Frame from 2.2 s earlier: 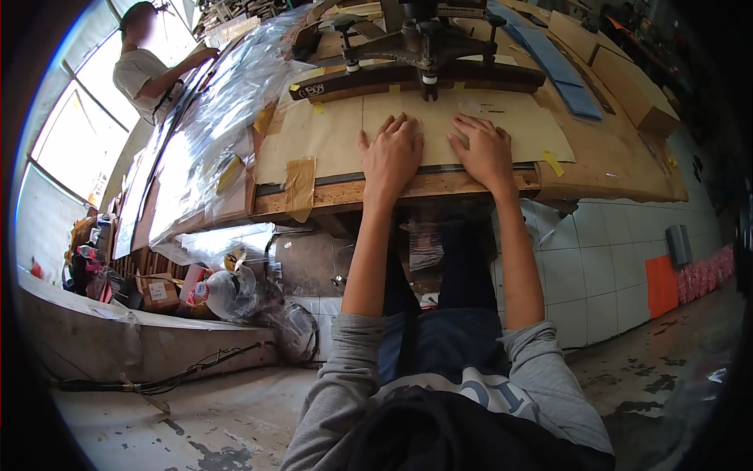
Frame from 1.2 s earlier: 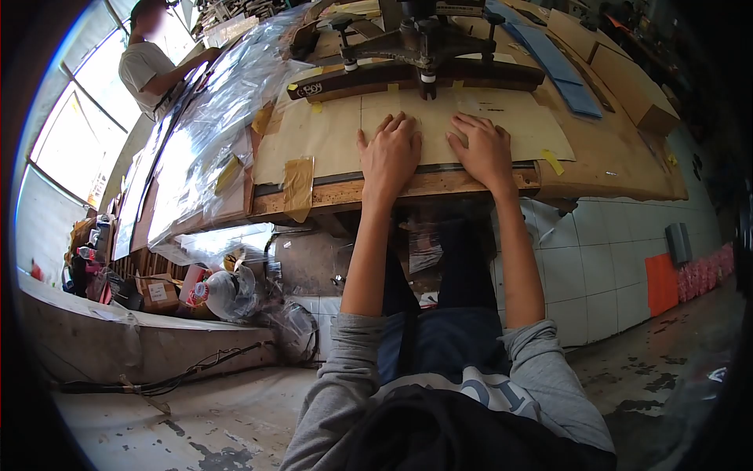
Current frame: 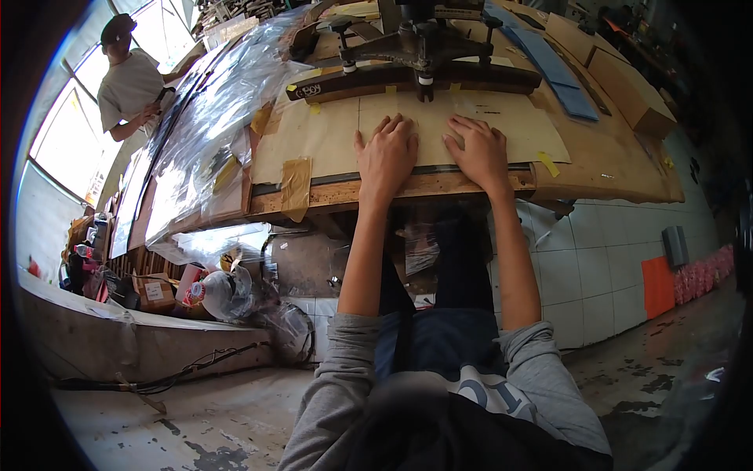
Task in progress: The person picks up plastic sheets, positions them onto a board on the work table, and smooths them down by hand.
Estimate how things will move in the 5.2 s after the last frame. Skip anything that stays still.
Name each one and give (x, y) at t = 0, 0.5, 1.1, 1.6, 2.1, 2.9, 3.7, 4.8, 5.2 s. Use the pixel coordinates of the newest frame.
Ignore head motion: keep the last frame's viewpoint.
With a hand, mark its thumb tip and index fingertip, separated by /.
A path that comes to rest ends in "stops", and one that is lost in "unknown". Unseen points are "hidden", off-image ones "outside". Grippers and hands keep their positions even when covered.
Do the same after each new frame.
clear plastic sheet: (431, 153) (431, 154) (432, 152) (442, 179) (447, 231) (433, 214) (269, 239) (263, 123) (262, 122)
left hand: (412, 136)/(407, 124) (430, 145)/(407, 122) (402, 124)/(399, 127) (409, 234)/(419, 210) (410, 279)/(430, 260) (435, 282)/(423, 246) (275, 256)/(302, 262) (245, 118)/(233, 113) (243, 119)/(233, 110)
right hand: (446, 137)/(452, 122) (448, 134)/(456, 118) (458, 125)/(466, 115) (476, 127)/(466, 128) (521, 158)/(469, 160) (489, 104)/(450, 99) (346, 269)/(309, 240) (560, 69)/(571, 77) (563, 74)/(574, 80)

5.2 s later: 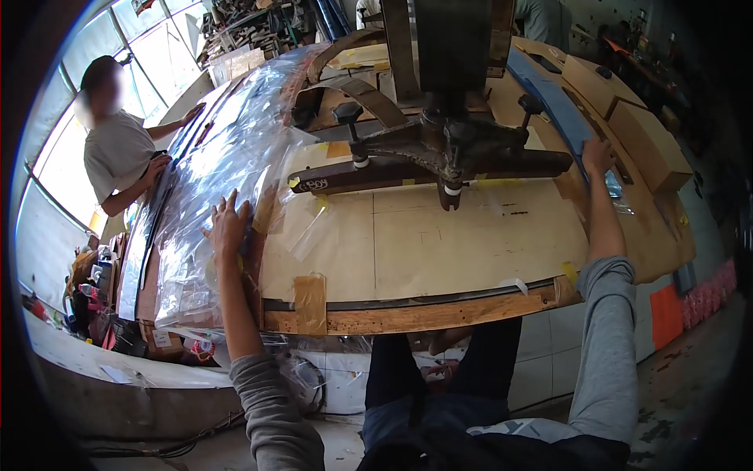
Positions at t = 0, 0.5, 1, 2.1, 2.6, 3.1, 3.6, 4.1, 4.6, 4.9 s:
clear plastic sheet: (266, 206) (282, 210) (281, 208) (245, 198) hidden hidden hidden hidden hidden hidden
clear plastic sheet: (582, 139) (587, 144) (587, 76) hidden (530, 344) (523, 364) (490, 349) (458, 330) (444, 289) (444, 286)
left hand: (245, 204)/(232, 190) (290, 216)/(288, 192) (305, 221)/(293, 191) (224, 202)/(223, 192) (420, 329)/(438, 298) (522, 375)/(544, 324) (473, 353)/(495, 336) (452, 348)/(467, 321) (444, 286)/(433, 260) (442, 286)/(434, 258)
right hand: (587, 139)/(597, 143) (590, 136)/(597, 135) (596, 47)/(589, 45) unknown

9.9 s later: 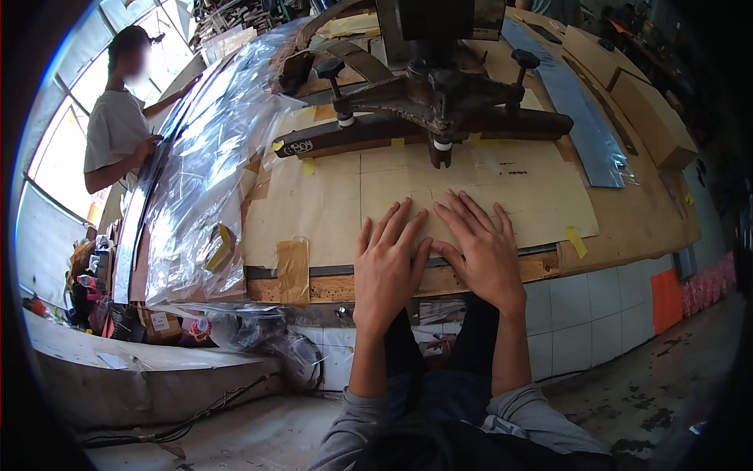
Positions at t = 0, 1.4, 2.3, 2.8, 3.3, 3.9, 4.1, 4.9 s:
clear plastic sheet: hidden (443, 256) (441, 258) (441, 257) (441, 258) (444, 255) (444, 254) (459, 241)

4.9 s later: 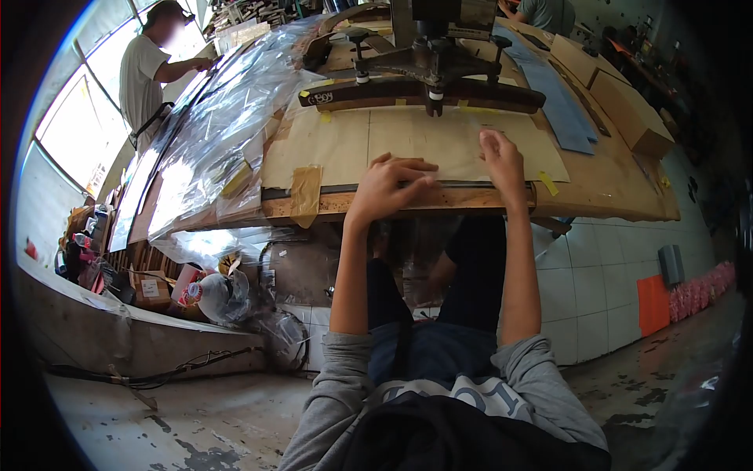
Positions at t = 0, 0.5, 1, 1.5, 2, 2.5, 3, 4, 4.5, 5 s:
left hand: (428, 181)/(432, 180) (431, 194)/(433, 190) (433, 193)/(433, 189) (433, 185)/(433, 174) (427, 171)/(425, 157) (423, 167)/(424, 153) (423, 166)/(415, 147) (423, 167)/(415, 147) unknown
right hand: (476, 135)/(478, 132) (453, 133)/(453, 119) (454, 132)/(451, 120) (452, 148)/(451, 133) (442, 128)/(439, 121) (447, 144)/(452, 142) (446, 158)/(454, 140) (447, 153)/(454, 135) stops

